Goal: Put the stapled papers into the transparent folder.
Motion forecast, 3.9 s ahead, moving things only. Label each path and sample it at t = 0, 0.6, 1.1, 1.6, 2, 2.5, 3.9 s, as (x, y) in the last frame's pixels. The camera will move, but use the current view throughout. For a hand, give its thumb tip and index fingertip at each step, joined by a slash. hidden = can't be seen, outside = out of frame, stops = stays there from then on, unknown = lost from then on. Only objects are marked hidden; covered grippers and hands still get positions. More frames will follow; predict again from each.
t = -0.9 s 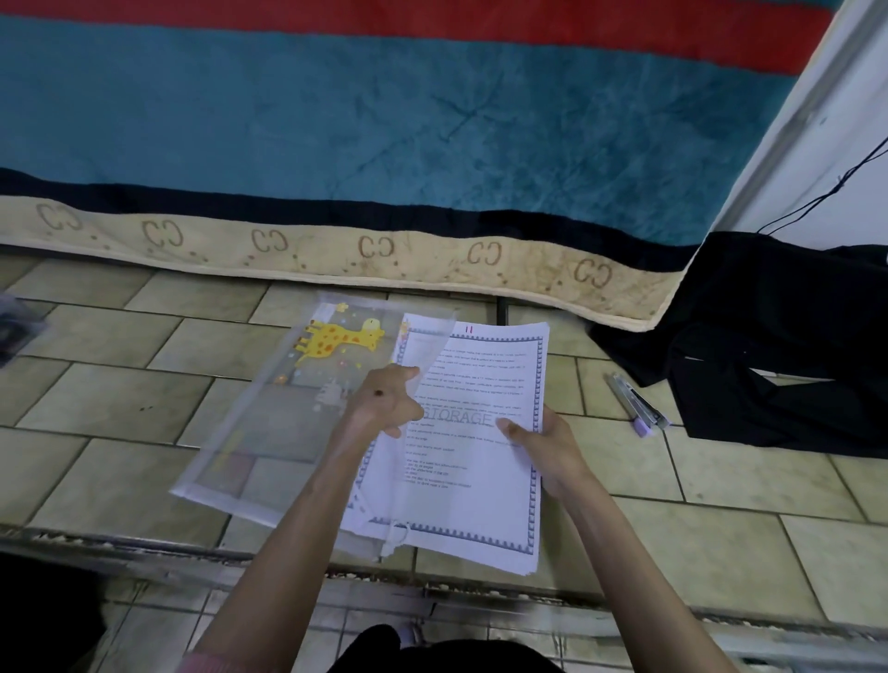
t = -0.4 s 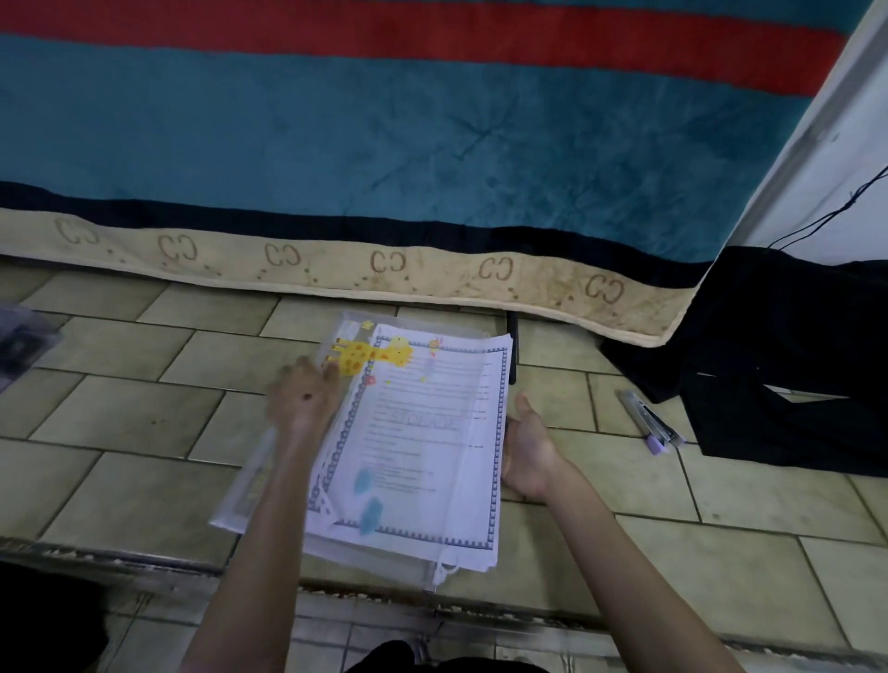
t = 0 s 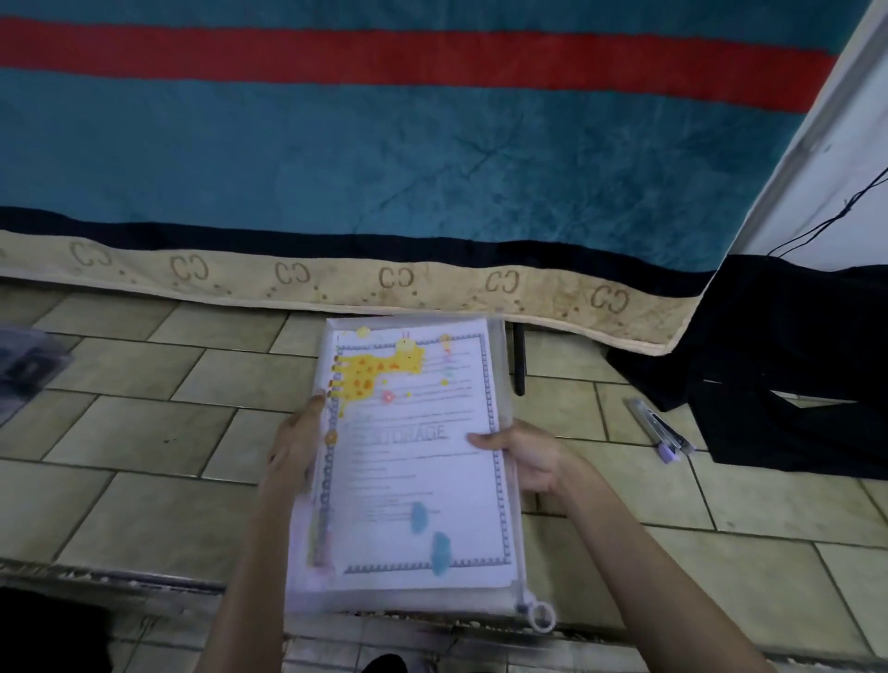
stapled white printed papers: (413, 452) (525, 317) (498, 379) (498, 375) (496, 381) (504, 374) (493, 490)
transparent giraffe zip folder: (411, 458) (526, 308) (496, 372) (493, 369) (491, 373) (499, 367) (488, 490)
left hand: (324, 390)/(330, 418) (314, 289)/(302, 268) (378, 298)/(363, 320) (352, 281)/(346, 293) (734, 293)/(703, 262) (556, 266)/(539, 257) (425, 454)/(405, 418)
right hand: (461, 456)/(443, 438) (539, 274)/(539, 260) (589, 249)/(588, 228) (697, 302)/(668, 300) (695, 302)/(673, 293) (692, 294)/(681, 290) (590, 479)/(609, 444)

